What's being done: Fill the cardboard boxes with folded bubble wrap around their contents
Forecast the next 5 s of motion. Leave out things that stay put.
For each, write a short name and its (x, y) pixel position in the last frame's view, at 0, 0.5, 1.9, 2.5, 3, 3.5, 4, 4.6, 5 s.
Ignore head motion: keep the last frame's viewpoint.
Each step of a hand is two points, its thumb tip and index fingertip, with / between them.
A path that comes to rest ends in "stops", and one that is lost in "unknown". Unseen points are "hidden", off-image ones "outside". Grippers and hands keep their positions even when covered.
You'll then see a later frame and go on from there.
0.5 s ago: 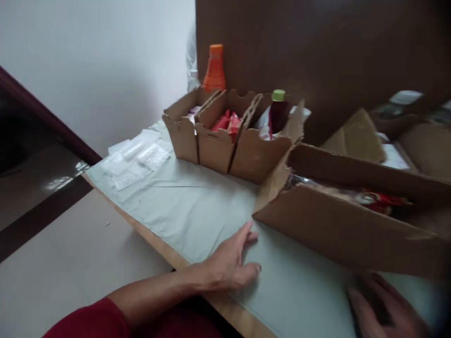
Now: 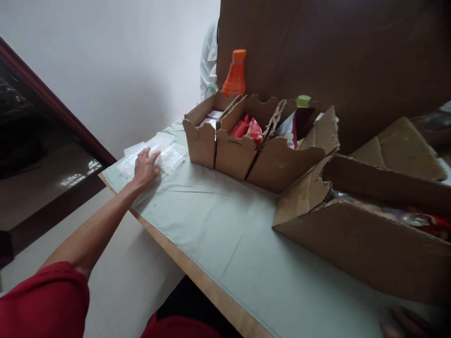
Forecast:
long bubble wrap sheet: (166, 161) (201, 174) outside (333, 328) (307, 310) (322, 320) outside (237, 275) (239, 251)
left hand: (159, 165)/(163, 155) (193, 186)/(199, 192) (291, 300)/(313, 276) (253, 276)/(268, 251) (280, 315)/(297, 282) (246, 243)/(247, 225) (236, 271)/(246, 244) (201, 313)/(214, 297) (201, 287)/(215, 275)

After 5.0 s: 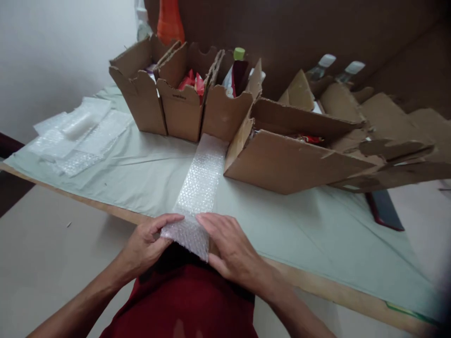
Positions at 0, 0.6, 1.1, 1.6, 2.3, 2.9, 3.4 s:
long bubble wrap sheet: (199, 192) (206, 183) (204, 185) (206, 188) (205, 190) (199, 191) (199, 203)
left hand: (172, 230)/(183, 219) (183, 205)/(185, 193) (181, 221)/(190, 211) (185, 210)/(189, 202) (192, 210)/(193, 198) (189, 204)/(191, 194) (188, 199)/(188, 191)
right hand: (210, 249)/(196, 219) (220, 216)/(224, 198) (204, 221)/(195, 217) (206, 228)/(200, 220) (210, 218)/(204, 211) (210, 211)/(205, 203) (202, 215)/(201, 202)

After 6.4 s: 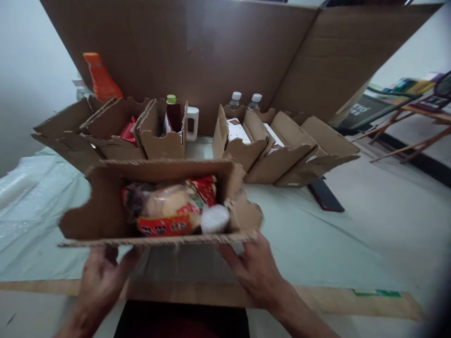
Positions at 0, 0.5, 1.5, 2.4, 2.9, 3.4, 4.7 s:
cardboard box with red and yellow snack bag: (166, 205) (147, 205) (219, 172) (203, 120) stops
cardboard box with maroon and white pouch: (163, 133) (163, 133) (163, 133) (163, 133) (163, 133) (158, 140) (240, 170)
left hand: (142, 235)/(135, 215) (122, 247)/(103, 219) (207, 222)/(194, 183) (191, 199)/(181, 175) (180, 190)/(177, 180) (145, 178)/(140, 172) (184, 210)/(184, 187)
right hand: (219, 231)/(217, 221) (205, 254)/(205, 240) (220, 212)/(229, 208) (190, 191)/(187, 172) (189, 173)/(185, 161) (166, 151)/(164, 152) (241, 210)/(248, 200)

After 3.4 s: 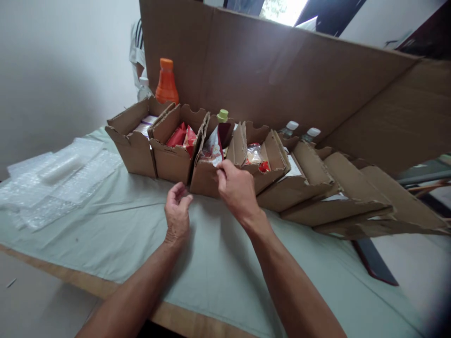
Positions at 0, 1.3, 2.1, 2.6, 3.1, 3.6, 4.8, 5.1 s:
cardboard box with maroon and white pouch: (214, 160) (299, 217) (277, 214) stops
short curled bubble wrap sheet: (62, 169) (62, 169) (28, 157) (222, 278) (251, 303) (235, 287) (225, 282) (237, 289)
left hand: (189, 194)/(182, 184) (222, 240)/(222, 212) (52, 159)/(54, 156) (210, 274)/(215, 273) (249, 327)/(250, 319) (197, 261)/(201, 233) (214, 305)/(219, 267) (198, 276)/(207, 257)
right hand: (219, 173)/(213, 172) (282, 256)/(286, 244) unknown

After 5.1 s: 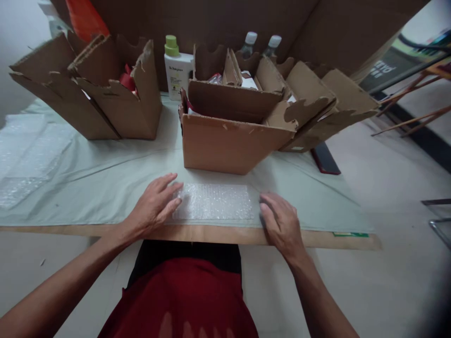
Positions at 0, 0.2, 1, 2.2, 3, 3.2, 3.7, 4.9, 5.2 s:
cardboard box with maroon and white pouch: (231, 130) (231, 130) (231, 130) (231, 130) (231, 130) (231, 130) (231, 130) (242, 121) (239, 119)
short curled bubble wrap sheet: (215, 203) (214, 205) (150, 208) (162, 194) (161, 195) (161, 200) (160, 193) (273, 70) (240, 74)
left hand: (177, 198)/(184, 186) (184, 193)/(187, 188) (136, 212)/(137, 198) (150, 215)/(153, 203) (152, 210)/(156, 201) (152, 219)/(158, 211) (140, 210)/(140, 201) (208, 129)/(218, 117) (207, 130)/(219, 117)
right hand: (261, 205)/(254, 195) (242, 193)/(241, 186) (180, 202)/(162, 184) (180, 218)/(172, 210) (172, 215)/(167, 211) (171, 212)/(166, 212) (172, 201)/(169, 197) (272, 82)/(266, 78) (249, 79)/(239, 80)

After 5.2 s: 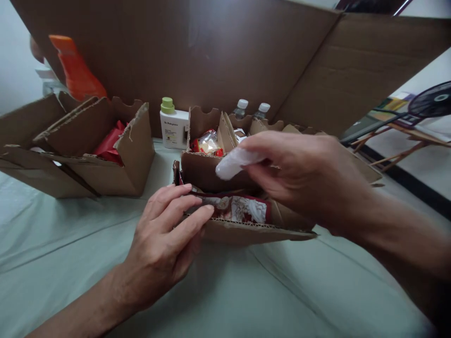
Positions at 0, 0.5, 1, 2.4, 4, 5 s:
cardboard box with maroon and white pouch: (236, 205) (239, 214) (236, 205) (217, 259) (208, 279) (125, 217)
short curled bubble wrap sheet: (236, 161) (207, 191) (136, 311) stops
left hand: (196, 220)/(212, 209) (196, 223)/(212, 212) (178, 224)/(185, 193) outside/(113, 287) outside/(58, 315) (147, 328)/(103, 308)
right hand: (246, 163)/(235, 160) (214, 183)/(213, 192) (273, 183)/(258, 181) (253, 302)/(254, 254) (300, 304)/(279, 241) (174, 190)/(173, 167)

